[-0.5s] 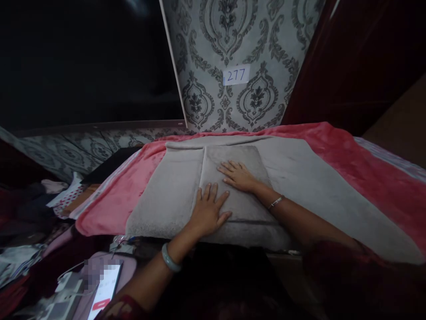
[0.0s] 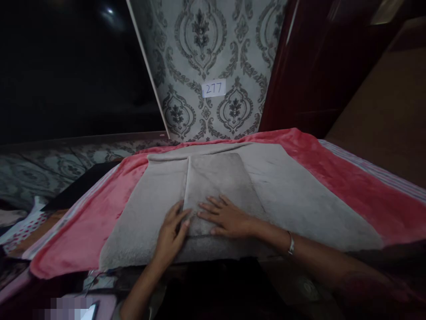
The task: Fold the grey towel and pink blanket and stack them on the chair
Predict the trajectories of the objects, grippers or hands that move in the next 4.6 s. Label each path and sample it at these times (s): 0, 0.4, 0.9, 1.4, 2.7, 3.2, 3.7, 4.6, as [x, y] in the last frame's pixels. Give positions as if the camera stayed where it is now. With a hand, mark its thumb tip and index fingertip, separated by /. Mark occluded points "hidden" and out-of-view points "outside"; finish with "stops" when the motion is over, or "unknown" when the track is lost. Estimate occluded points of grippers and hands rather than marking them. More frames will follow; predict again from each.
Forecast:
small folded grey towel: [218, 191] [218, 191] [218, 192] [217, 190] [232, 200] [231, 183] [322, 182] hidden
left hand: [188, 220]/[192, 210] [178, 203]/[177, 190] [171, 215]/[191, 206] [182, 216]/[195, 203] [207, 165]/[211, 166] unknown
right hand: [208, 238]/[195, 217] [265, 202]/[252, 188] [271, 209]/[248, 198] [252, 216]/[241, 200] [270, 173]/[266, 174] [261, 181]/[266, 164] outside unknown

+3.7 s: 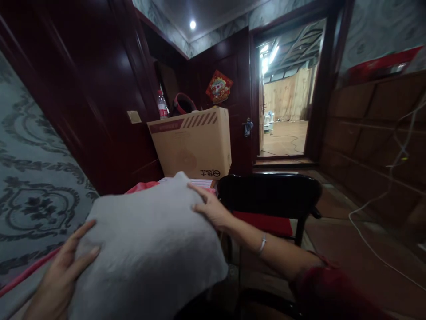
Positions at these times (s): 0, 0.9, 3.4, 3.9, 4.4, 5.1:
small folded grey towel: [146, 249] [269, 188] hidden hidden hidden hidden
large grey towel: [23, 293] [23, 293] [23, 293] [23, 293] [23, 293] outside
left hand: [113, 224]/[107, 206] [235, 165]/[237, 161] outside outside outside outside
right hand: [190, 210]/[187, 185] [296, 166]/[288, 165] unknown

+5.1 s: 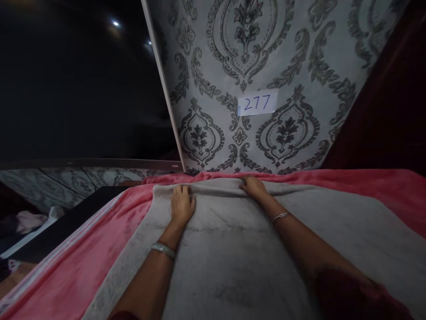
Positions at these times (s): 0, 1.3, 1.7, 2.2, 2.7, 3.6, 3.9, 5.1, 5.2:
large grey towel: [233, 240] [238, 245] [239, 242] [239, 241] [241, 235] [240, 244] [238, 243] [241, 236] [242, 237]
left hand: [193, 196]/[190, 190] [167, 195]/[168, 178] [191, 196]/[193, 188] [183, 192]/[181, 185] [185, 191]/[180, 183] [185, 187]/[181, 182] [185, 187]/[181, 181] unknown
right hand: [241, 185]/[238, 178] [246, 176]/[244, 168] [225, 193]/[219, 185] [245, 177]/[241, 176] [316, 183]/[308, 182] [361, 220]/[365, 220] [373, 221]/[372, 223] [338, 175]/[340, 167] [323, 176]/[323, 166]

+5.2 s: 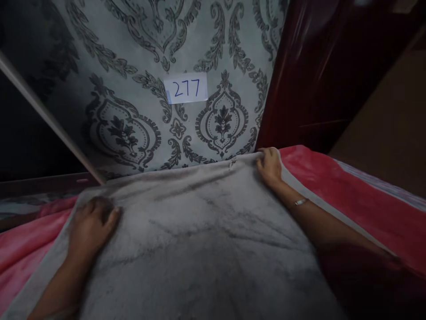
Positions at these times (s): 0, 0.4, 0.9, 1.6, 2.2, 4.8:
large grey towel: [200, 240] [205, 245] [205, 245] [205, 245] [205, 245] [234, 244]
right hand: [255, 163]/[254, 154] [229, 192]/[224, 180] [290, 196]/[288, 185] [337, 241]/[327, 220] [279, 272]/[264, 235] unknown

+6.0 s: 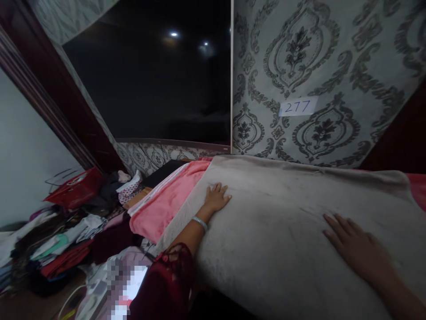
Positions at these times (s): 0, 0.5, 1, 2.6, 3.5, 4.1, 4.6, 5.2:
left hand: [229, 196]/[225, 187] [212, 187]/[206, 181] [227, 185]/[224, 178] unknown

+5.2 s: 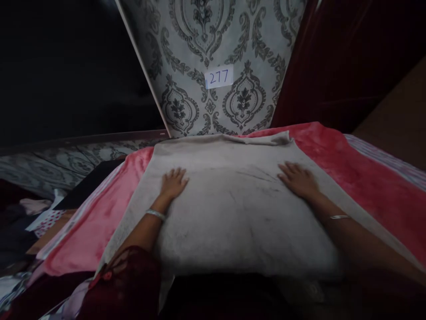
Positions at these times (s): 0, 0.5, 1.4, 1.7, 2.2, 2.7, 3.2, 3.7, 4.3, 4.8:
large grey towel: [230, 191] [230, 191] [230, 191] [230, 191] [230, 191] [230, 191] [230, 191] [230, 191] [216, 179] [218, 177]
left hand: [187, 180]/[185, 171] [160, 202]/[155, 189] unknown
right hand: [278, 175]/[278, 166] [293, 193]/[295, 180] [327, 226]/[324, 211] [242, 238]/[235, 217] [320, 215]/[320, 198] [278, 178]/[275, 167] [257, 169]/[253, 157] [280, 150]/[280, 144] [281, 138]/[283, 132] [270, 136]/[272, 126]

